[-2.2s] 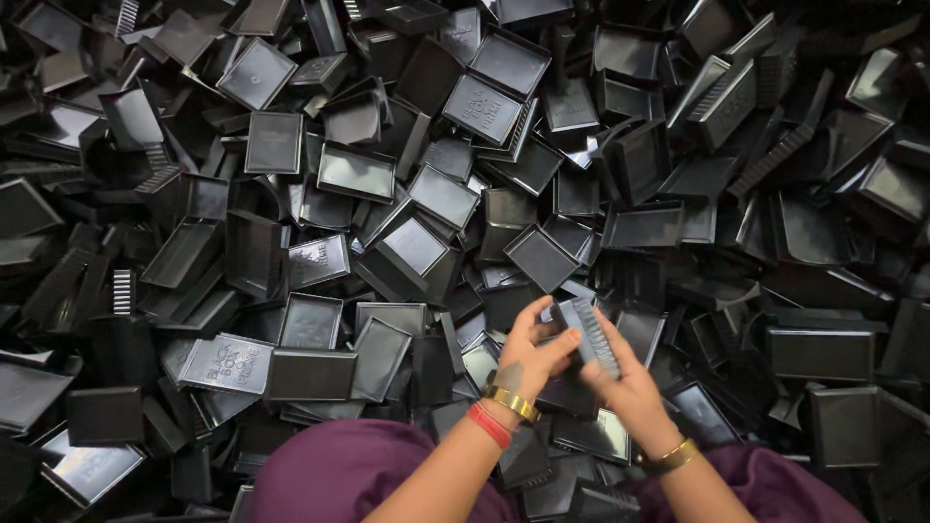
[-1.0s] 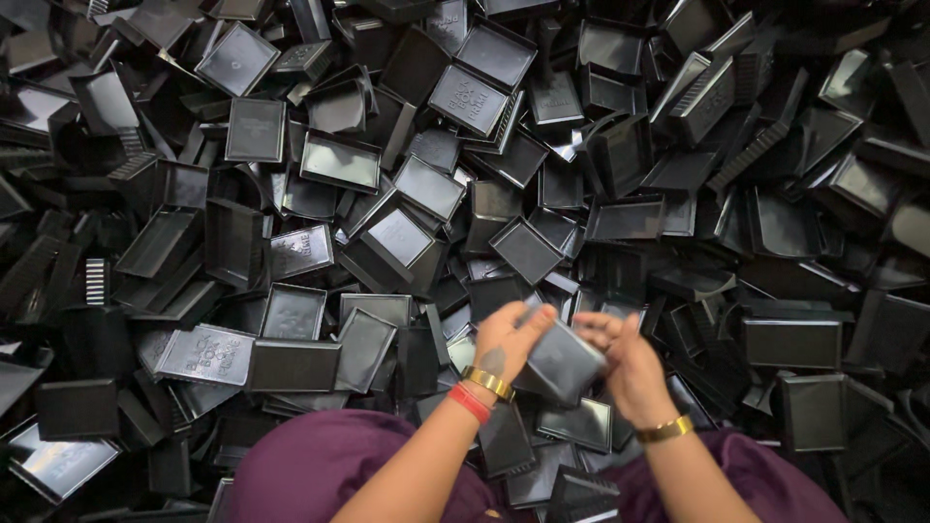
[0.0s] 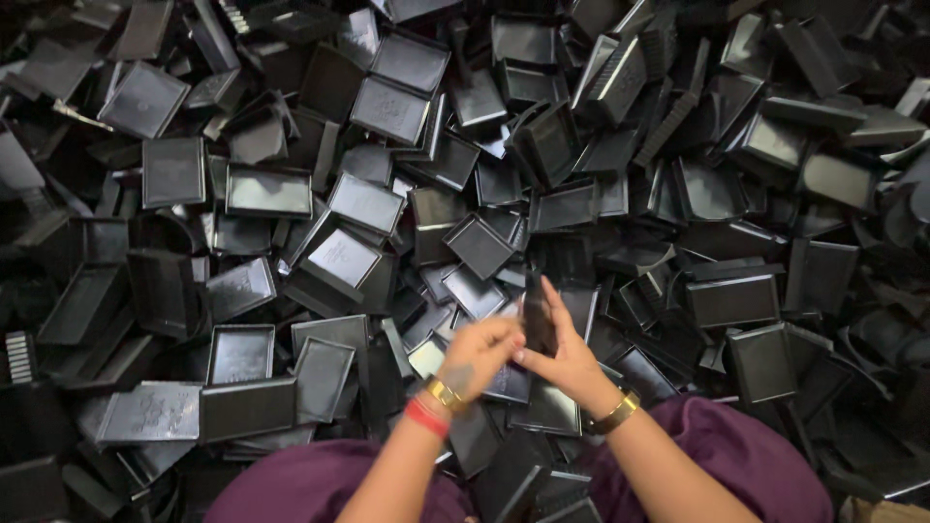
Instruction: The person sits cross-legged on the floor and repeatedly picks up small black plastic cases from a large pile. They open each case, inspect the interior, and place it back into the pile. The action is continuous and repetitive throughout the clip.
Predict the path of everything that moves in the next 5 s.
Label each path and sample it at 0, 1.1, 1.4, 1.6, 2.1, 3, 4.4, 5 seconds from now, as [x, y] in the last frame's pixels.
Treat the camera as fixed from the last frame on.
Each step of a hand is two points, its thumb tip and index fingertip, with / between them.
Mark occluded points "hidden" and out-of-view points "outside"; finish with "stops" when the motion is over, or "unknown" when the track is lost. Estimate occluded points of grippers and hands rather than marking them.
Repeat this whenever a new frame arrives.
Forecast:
black plastic case: [536, 320] [571, 374] [578, 370] [616, 389] [628, 400] outside stops
black plastic case with ribbed edge: hidden hidden hidden hidden hidden hidden [671, 358] outside
left hand: [513, 333]/[513, 329] [575, 398]/[523, 341] [553, 367]/[525, 326] [605, 387]/[570, 327] [625, 393]/[591, 332] [504, 351]/[489, 330] [492, 379]/[489, 368] [489, 364]/[490, 360]
right hand: [519, 355]/[542, 285] [588, 383]/[571, 359] [613, 376]/[580, 351] [628, 389]/[607, 353] [656, 401]/[620, 363] [703, 372]/[735, 341] [665, 352]/[652, 344] outside

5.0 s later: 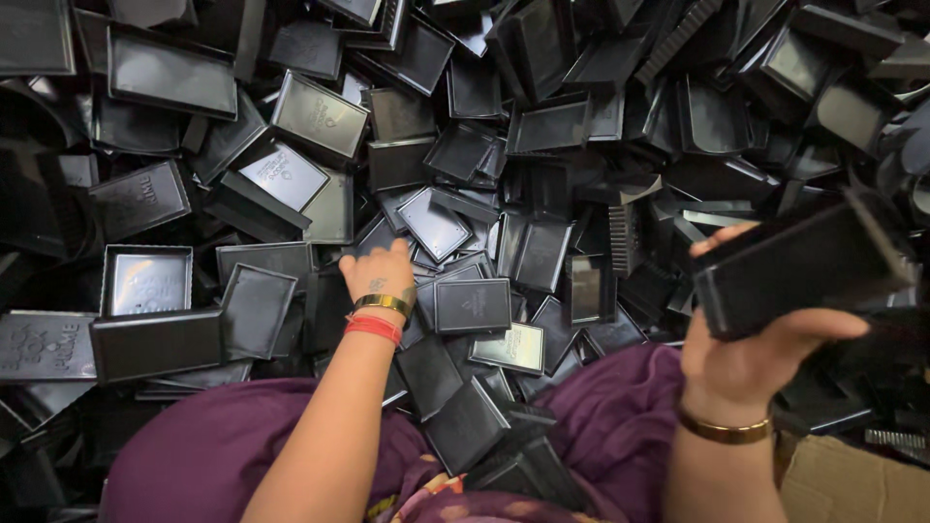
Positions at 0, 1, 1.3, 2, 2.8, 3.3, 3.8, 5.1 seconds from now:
black plastic case with ribbed edge: [796, 267] [548, 257] [503, 269] [487, 295] [454, 296] hidden hidden hidden
black plastic case with ribbed edge: hidden hidden hidden hidden [564, 244] [503, 258] [485, 259] [428, 370]
left hand: [396, 259]/[399, 256] [505, 279]/[483, 241] [489, 267]/[457, 220] [481, 255]/[466, 255] [427, 248]/[422, 233] [489, 264]/[471, 219] [490, 266]/[451, 219] [459, 267]/[424, 242]
right hand: [845, 332]/[790, 234] [563, 256]/[553, 220] [516, 289]/[518, 241] [505, 304]/[498, 275] [559, 251]/[571, 230] [520, 269]/[521, 231] [481, 305]/[497, 241] [621, 226]/[640, 189]

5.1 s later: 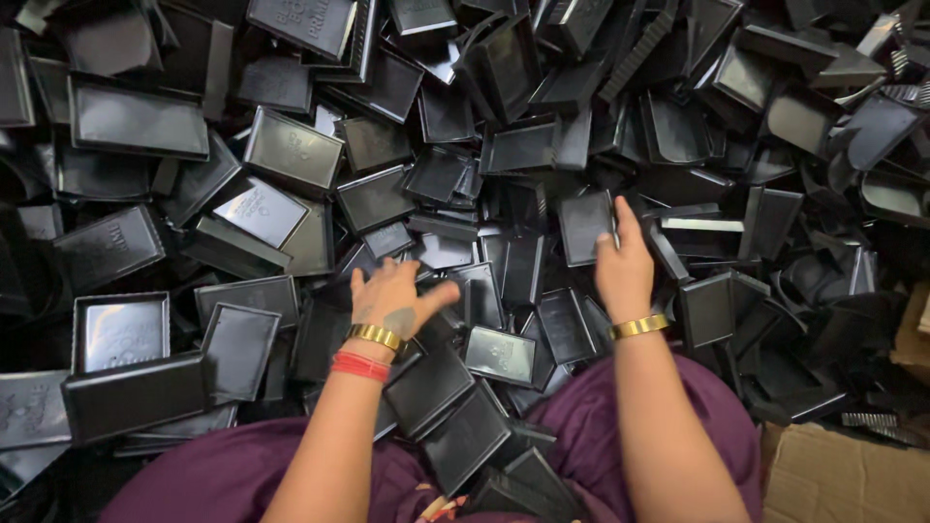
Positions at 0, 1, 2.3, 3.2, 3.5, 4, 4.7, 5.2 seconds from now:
black plastic case: hidden [492, 278] [480, 259] [433, 381] stops
black plastic case with ribbed edge: hidden hidden hidden hidden [409, 235] [452, 252] [498, 277] [496, 279]
left hand: [451, 284]/[414, 262] [487, 306]/[457, 230] [459, 268]/[442, 247] [382, 206]/[377, 172] [408, 223]/[395, 247] [437, 251]/[434, 241] [496, 289]/[454, 257] [495, 283]/[451, 246]
right hand: [602, 233]/[617, 197] [532, 278]/[529, 248] [502, 303]/[513, 249] [541, 258]/[540, 246] [536, 250]/[532, 240] [524, 270]/[507, 237] [512, 288]/[499, 246] [499, 333]/[500, 263]

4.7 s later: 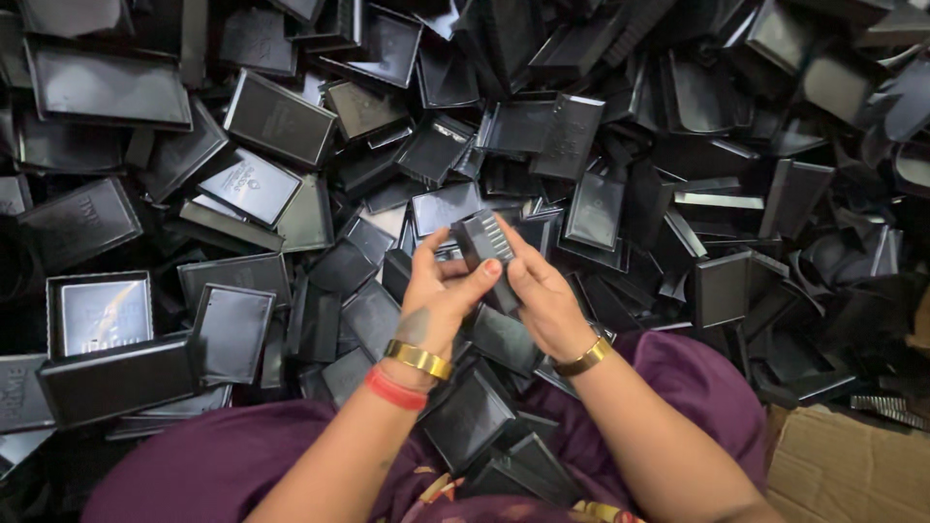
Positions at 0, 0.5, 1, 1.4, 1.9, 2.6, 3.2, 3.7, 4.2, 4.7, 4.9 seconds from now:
black plastic case with ribbed edge: [488, 257] [487, 258] [498, 396] stops
black plastic case with ribbed edge: hidden hidden hidden hidden [594, 195] [472, 250] [439, 431] stops
black plastic case with ribbed edge: hidden hidden hidden hidden hidden hidden hidden [517, 222] [593, 182] [486, 262] [487, 254]
left hand: [489, 267]/[447, 232] [488, 260]/[445, 220] [446, 230]/[448, 223] [402, 219]/[392, 215] [479, 224]/[493, 203] [457, 250]/[417, 227] [372, 163]/[368, 146] [472, 213]/[461, 216] [410, 215]/[424, 178] [413, 240]/[410, 228] [461, 257]/[447, 208]
right hand: [506, 265]/[495, 221] [492, 312]/[495, 239] [602, 199]/[559, 218] [501, 259]/[498, 231] [607, 208]/[587, 185] [481, 312]/[483, 239] [550, 227]/[531, 231] [530, 235]/[536, 195] [651, 199]/[579, 164] [510, 269]/[485, 227] [505, 279]/[502, 225]

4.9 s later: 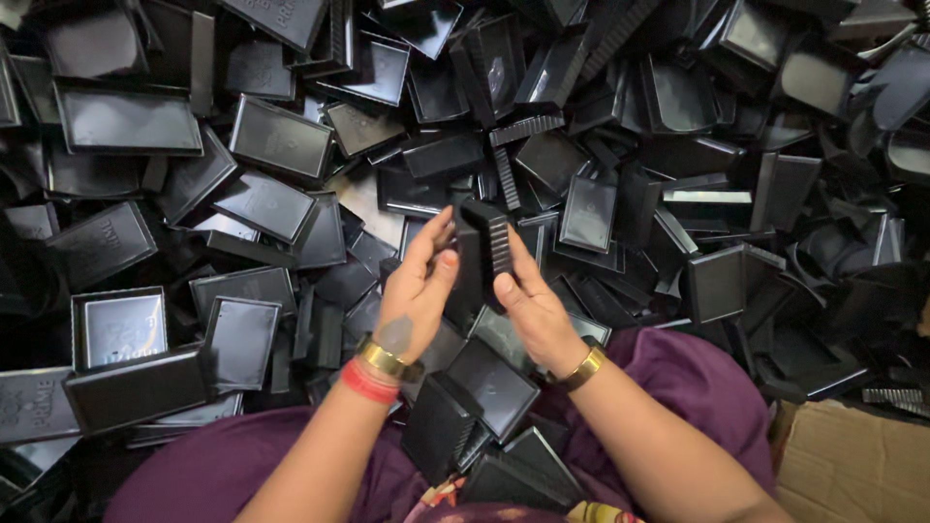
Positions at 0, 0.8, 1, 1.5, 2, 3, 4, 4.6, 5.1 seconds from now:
black plastic case with ribbed edge: [481, 256] [463, 268] [479, 375] hidden hidden hidden hidden hidden hidden
black plastic case with ribbed edge: hidden hidden hidden [591, 202] [700, 169] [578, 184] [463, 268] [567, 438] [567, 438]
left hand: [455, 260]/[441, 213] [461, 255]/[430, 225] [481, 302]/[482, 300] [375, 252]/[345, 244] [529, 262]/[524, 229] [496, 239]/[488, 212] [457, 274]/[430, 232] [476, 299]/[480, 277] [452, 251]/[446, 226]
right hand: [499, 279]/[495, 228] [471, 308]/[471, 260] [587, 229]/[541, 264] [588, 200]/[617, 191] [695, 182]/[709, 170] [592, 198]/[581, 178] [482, 313]/[477, 240] [524, 253]/[549, 246] [523, 240]/[505, 224]

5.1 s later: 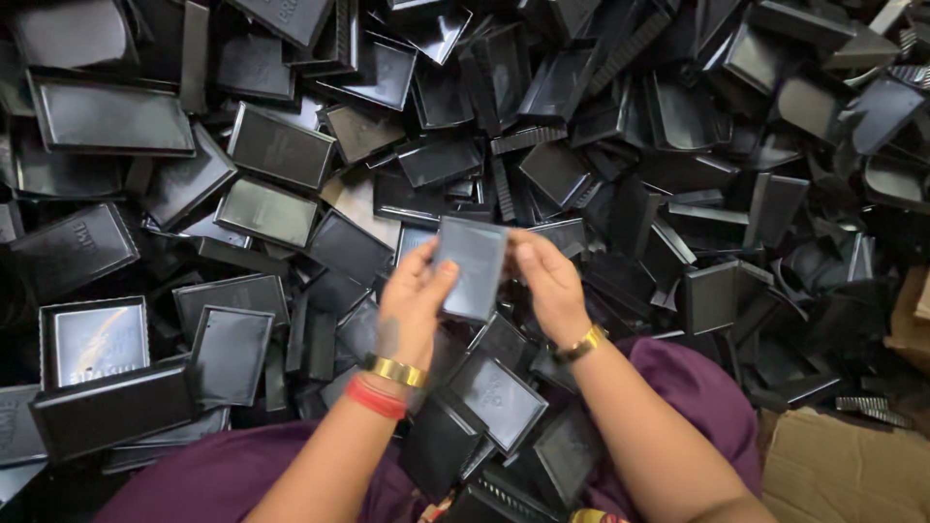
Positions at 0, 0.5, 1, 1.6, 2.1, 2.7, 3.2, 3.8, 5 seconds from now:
black plastic case with ribbed edge: hidden [521, 266] [511, 255] [470, 283] [497, 516] stops
black plastic case with ribbed edge: hidden hidden hidden hidden hidden hidden hidden [497, 254] [466, 285]
left hand: [453, 263]/[444, 236] [396, 251]/[397, 245] [443, 300]/[422, 252] [456, 271]/[421, 235] [507, 333]/[510, 315] [457, 266]/[410, 216] [405, 245]/[419, 245] [460, 343]/[416, 324] [457, 281]/[437, 247]
right hand: [522, 252]/[503, 235] [547, 252]/[535, 219] [495, 290]/[513, 231] [469, 329]/[473, 256] [493, 259]/[498, 215] [483, 308]/[480, 313] [533, 250]/[548, 240] [513, 285]/[508, 264] [481, 334]/[474, 270]

